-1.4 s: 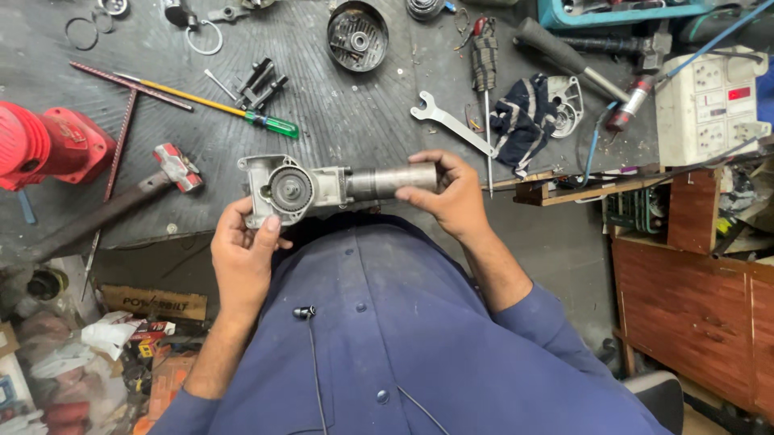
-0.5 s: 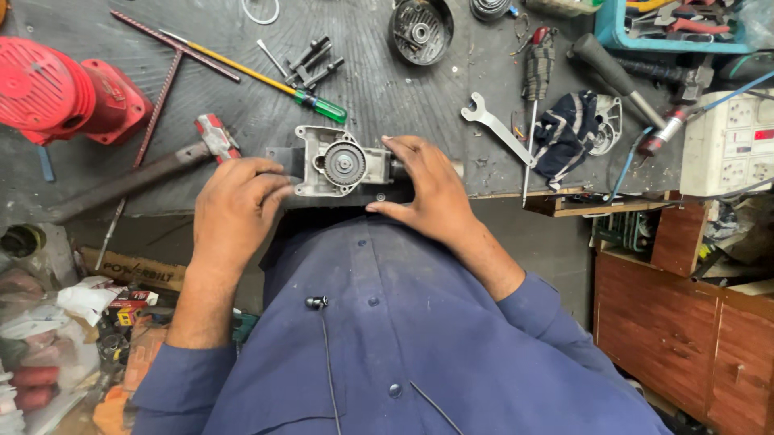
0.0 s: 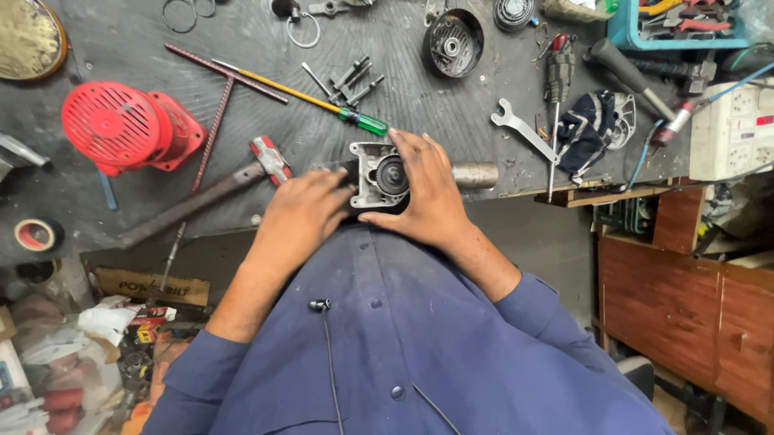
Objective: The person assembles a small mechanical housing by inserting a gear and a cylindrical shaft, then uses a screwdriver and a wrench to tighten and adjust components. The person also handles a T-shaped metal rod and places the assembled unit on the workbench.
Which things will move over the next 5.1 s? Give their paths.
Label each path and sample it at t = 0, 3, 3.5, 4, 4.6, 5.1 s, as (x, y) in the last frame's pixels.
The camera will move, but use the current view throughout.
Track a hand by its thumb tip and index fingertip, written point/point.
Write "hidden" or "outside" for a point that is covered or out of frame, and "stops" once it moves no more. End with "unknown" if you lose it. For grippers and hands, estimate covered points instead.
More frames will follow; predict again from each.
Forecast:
silver gear housing with cylindrical shaft: (409, 175) (420, 179) (436, 166) (434, 164) (449, 159) (449, 159)
red-headed sledge hammer: (218, 191) (218, 191) (240, 184) (123, 146) (154, 138) (154, 138)
red T-handle rod wrench: (206, 155) (206, 155) (206, 155) (206, 155) (228, 88) (184, 133)
right hand: (364, 218)/(394, 130) (406, 199)/(423, 159) (429, 186)/(436, 142) (436, 186)/(435, 142) (456, 206)/(478, 192) (417, 372)/(424, 366)

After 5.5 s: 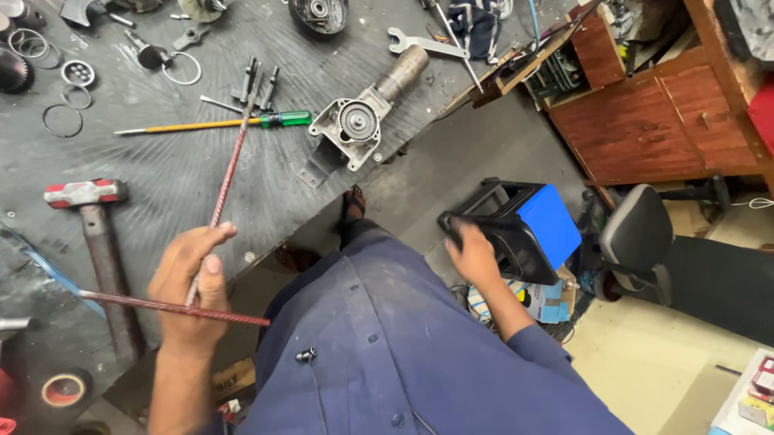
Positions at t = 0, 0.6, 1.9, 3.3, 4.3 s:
silver gear housing with cylindrical shaft: (365, 111) (365, 111) (365, 111) (365, 111) (352, 84)
red T-handle rod wrench: (221, 205) (299, 194) (257, 240) (449, 165) (449, 150)
left hand: (218, 259)/(225, 234) (285, 280)/(285, 243) (235, 284)/(249, 242) (353, 169)/(300, 107) (323, 91)/(317, 97)
right hand: (448, 248)/(457, 225) (440, 136)/(495, 100) (388, 219)/(394, 188) (440, 193)/(427, 184) (457, 187)/(457, 167)

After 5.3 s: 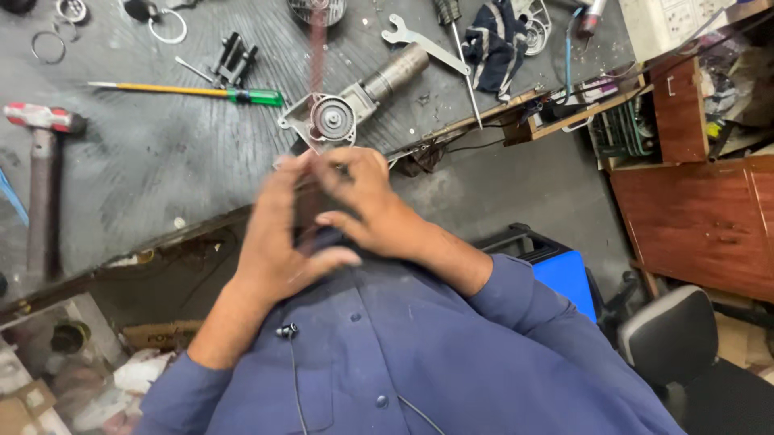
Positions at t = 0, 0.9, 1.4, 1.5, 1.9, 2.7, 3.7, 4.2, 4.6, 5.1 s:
silver gear housing with cylindrical shaft: (346, 108) (347, 109) (356, 110) (359, 110) (355, 106) (366, 104) stops
red T-handle rod wrench: (316, 127) (232, 223) (228, 224) (227, 223) (215, 225) (253, 216) (229, 235) (239, 233) (234, 233) (229, 239)
left hand: (330, 240)/(281, 165) (188, 279)/(189, 256) (184, 276)/(185, 253) (183, 274)/(183, 252) (172, 273)/(179, 249) (183, 259)/(208, 269) (157, 295)/(141, 283) (168, 298)/(190, 297) (149, 307)/(140, 288) (172, 338)/(183, 308)
right hand: (333, 212)/(321, 163) (304, 151)/(297, 75) (310, 152)/(304, 77) (311, 152)/(304, 75) (309, 152)/(300, 82) (304, 118)/(322, 111) (313, 165)/(319, 146) (264, 208)/(247, 201) (262, 210)/(254, 207) (254, 206)/(254, 212)

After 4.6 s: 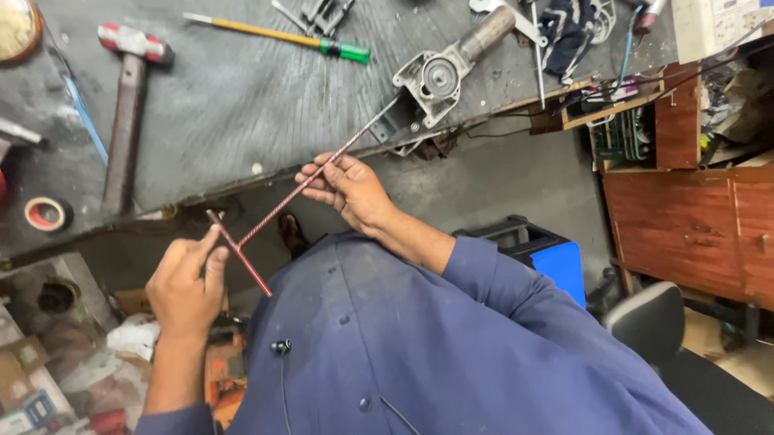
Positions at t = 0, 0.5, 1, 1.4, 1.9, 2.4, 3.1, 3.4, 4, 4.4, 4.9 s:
red T-handle rod wrench: (302, 185) (303, 188) (299, 187) (307, 188) (301, 190) (294, 190) (293, 188) (277, 186) (288, 191) (289, 188) (291, 195)
left hand: (222, 248)/(213, 229) (244, 279)/(260, 250) (260, 263)/(269, 261) (216, 253)/(212, 216) (215, 265)/(213, 226) (214, 268)/(208, 224) (233, 279)/(240, 241) (221, 273)/(231, 242) (253, 289)/(257, 278) (254, 282)/(262, 264) (233, 304)/(255, 275)
right hand: (328, 165)/(317, 163) (326, 160)/(323, 166) (310, 186)/(309, 171) (295, 203)/(298, 195) (295, 201)/(298, 191) (298, 191)/(302, 184) (299, 181)/(303, 177) (297, 178)/(301, 173) (298, 179)/(300, 172) (296, 187)/(287, 180) (301, 186)/(292, 186)

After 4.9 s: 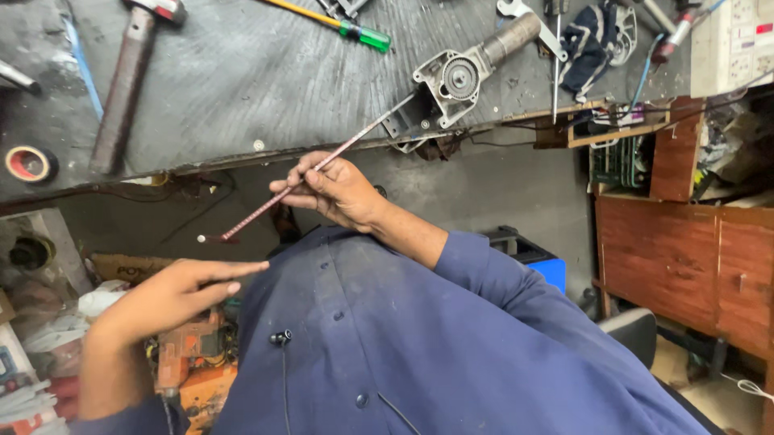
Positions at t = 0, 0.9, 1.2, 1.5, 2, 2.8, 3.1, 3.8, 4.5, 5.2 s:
red T-handle rod wrench: (300, 181) (300, 182) (295, 179) (297, 179) (296, 177) (304, 187) (303, 182) (320, 162) (315, 161) (301, 170)
left hand: (226, 286)/(252, 258) (233, 277)/(248, 253) (189, 239)/(195, 202) (241, 289)/(259, 251) (236, 245)/(232, 212) (239, 264)/(245, 234) (259, 226)/(265, 205) (280, 203)/(276, 197) (282, 199)/(275, 192) (275, 206)/(266, 200)
right hand: (311, 173)/(302, 173) (315, 167)/(301, 168) (315, 164)/(300, 166) (315, 162)/(298, 164) (309, 170)/(299, 167) (296, 200)/(295, 197) (294, 190)/(284, 176) (335, 153)/(322, 138) (327, 151)/(315, 148) (311, 152)/(309, 148)

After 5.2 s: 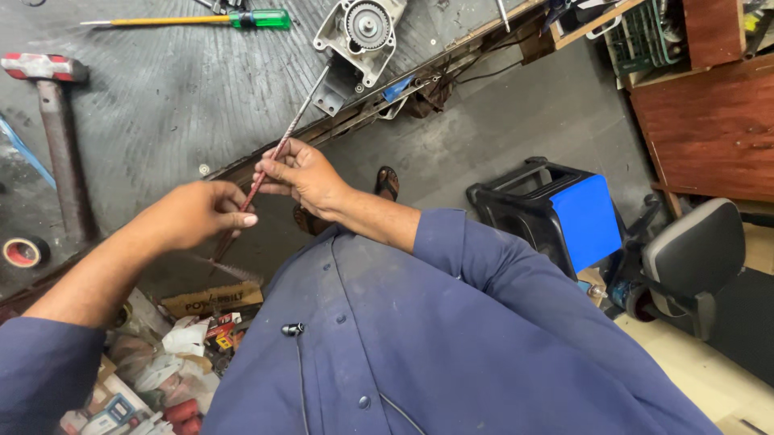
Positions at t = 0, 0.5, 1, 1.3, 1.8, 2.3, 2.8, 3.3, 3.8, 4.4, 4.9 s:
silver gear housing with cylindrical shaft: (369, 24) (369, 24) (369, 24) (369, 24) (369, 24) (369, 24) (369, 24) (369, 24) (369, 24) (380, 4) (375, 9)
red T-handle rod wrench: (262, 178) (253, 178) (250, 180) (257, 182) (250, 175) (258, 171) (274, 175) (160, 118) (176, 106) (172, 92) (172, 92)
small metal bolt: hidden hidden hidden hidden hidden hidden hidden hidden (390, 98) outside outside
left hand: (251, 220)/(244, 216) (244, 200)/(252, 205) (246, 201)/(242, 203) (256, 197)/(246, 197) (245, 186)/(248, 195) (252, 189)/(244, 189) (271, 193)/(270, 183) (152, 158)/(149, 145) (144, 118)/(152, 107) (337, 81)/(320, 59) (333, 77)/(327, 67)
right hand: (261, 157)/(260, 154) (271, 158)/(252, 142) (268, 153)/(258, 142) (267, 150)/(259, 142) (281, 140)/(266, 128) (313, 101)/(311, 101) (343, 37)/(323, 32) (329, 55)/(326, 58) (400, 104)/(397, 96) outside outside

